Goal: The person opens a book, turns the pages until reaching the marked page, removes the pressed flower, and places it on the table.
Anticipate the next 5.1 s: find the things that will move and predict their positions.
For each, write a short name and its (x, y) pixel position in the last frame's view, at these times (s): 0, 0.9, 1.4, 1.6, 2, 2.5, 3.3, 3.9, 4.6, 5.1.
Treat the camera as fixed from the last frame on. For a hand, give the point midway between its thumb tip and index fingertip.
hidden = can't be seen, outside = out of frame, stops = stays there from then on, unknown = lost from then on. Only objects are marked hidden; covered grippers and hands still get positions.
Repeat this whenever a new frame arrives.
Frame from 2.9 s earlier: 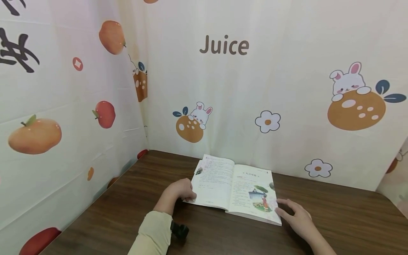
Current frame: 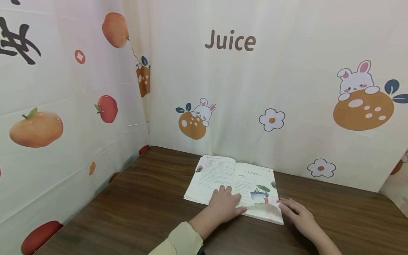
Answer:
left hand: (243, 207) (234, 193) (214, 172) (206, 173) (195, 188) (192, 192) (230, 189) (233, 197) (239, 209) (238, 209)

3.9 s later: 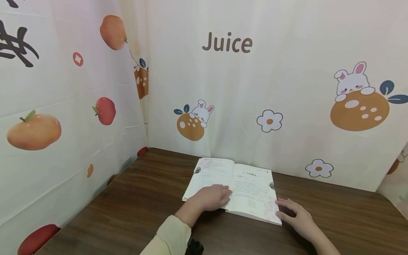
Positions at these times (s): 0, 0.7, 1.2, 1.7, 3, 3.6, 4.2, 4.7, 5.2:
left hand: (231, 198) (237, 210) (237, 210) (241, 210) (228, 181) (198, 179) (188, 195) (219, 189) (227, 197)
right hand: (277, 209) (277, 210) (276, 212) (275, 211) (283, 201) unknown

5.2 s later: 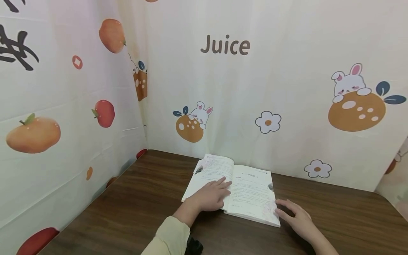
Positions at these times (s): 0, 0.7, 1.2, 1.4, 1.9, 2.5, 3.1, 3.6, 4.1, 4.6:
left hand: (226, 198) (240, 206) (243, 211) (244, 211) (241, 207) (233, 186) (200, 181) (191, 198) (229, 193) (236, 206)

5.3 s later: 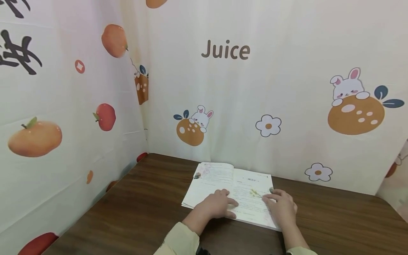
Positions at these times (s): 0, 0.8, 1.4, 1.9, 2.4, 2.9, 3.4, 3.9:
illustrated paperback book: (231, 195) (231, 195) (231, 195) (231, 195) (231, 195) (231, 194) (248, 194) (255, 196)
yellow pressed flower: (256, 194) (257, 193) (303, 201) (301, 202) stops
left hand: (238, 214) (238, 214) (238, 214) (236, 215) (219, 207) (192, 194) (233, 185) (245, 211)
right hand: (266, 199) (267, 198) (313, 211) unknown

